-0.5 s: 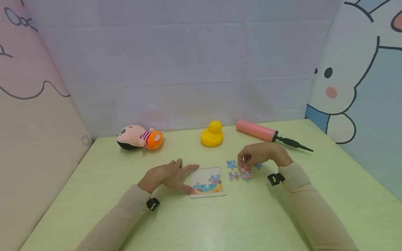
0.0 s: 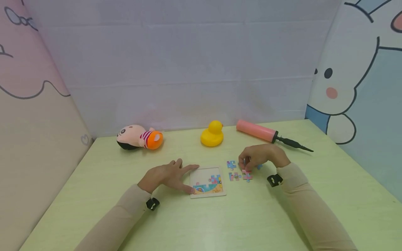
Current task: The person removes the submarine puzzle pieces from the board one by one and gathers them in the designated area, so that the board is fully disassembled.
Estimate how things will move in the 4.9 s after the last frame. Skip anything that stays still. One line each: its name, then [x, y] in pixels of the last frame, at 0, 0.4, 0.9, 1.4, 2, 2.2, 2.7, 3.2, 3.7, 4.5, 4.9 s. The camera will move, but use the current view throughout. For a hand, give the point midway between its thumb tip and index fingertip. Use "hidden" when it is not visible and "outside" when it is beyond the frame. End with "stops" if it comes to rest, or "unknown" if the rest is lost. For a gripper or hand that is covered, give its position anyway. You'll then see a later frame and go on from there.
pink and blue puzzle piece: [215, 179] [215, 179] [215, 179] [215, 179] [215, 179] [214, 180] [215, 179] [215, 178] [219, 176] [245, 172] [254, 173]
right hand: [245, 170] [245, 170] [236, 169] [224, 176] [215, 182] [214, 183] [214, 182] [215, 175] [218, 174] [243, 167] [255, 170]

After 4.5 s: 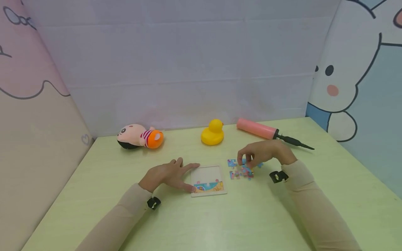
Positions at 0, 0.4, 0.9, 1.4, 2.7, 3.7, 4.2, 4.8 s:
pink and blue puzzle piece: [246, 171] [255, 172] [261, 174] stops
right hand: [244, 166] [256, 169] [260, 170] [261, 169] [223, 168] [203, 185] stops

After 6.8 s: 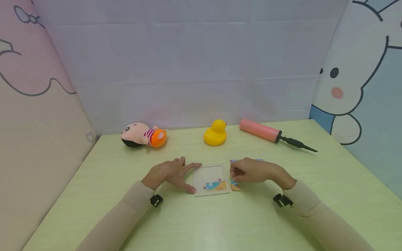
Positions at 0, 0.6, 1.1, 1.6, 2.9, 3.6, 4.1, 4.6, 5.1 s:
blue and yellow edge puzzle piece: [212, 185] [212, 185] [212, 185] [212, 185] [212, 185] [211, 186] [211, 186] [214, 186] [225, 181]
right hand: [233, 179] [237, 181] [236, 182] [236, 181] [215, 187] [214, 189] [213, 185] [216, 183] [229, 179]

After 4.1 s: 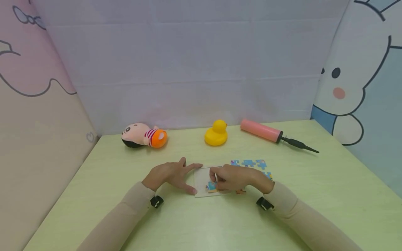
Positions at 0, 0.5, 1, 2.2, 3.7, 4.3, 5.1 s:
blue and yellow edge puzzle piece: [212, 187] [215, 186] [226, 182] [254, 189] stops
yellow and orange corner puzzle piece: [222, 187] [222, 187] [222, 187] [222, 187] [222, 187] [222, 186] [236, 180]
right hand: [214, 186] [217, 184] [230, 180] [256, 185] [222, 187] [220, 185] [235, 174]

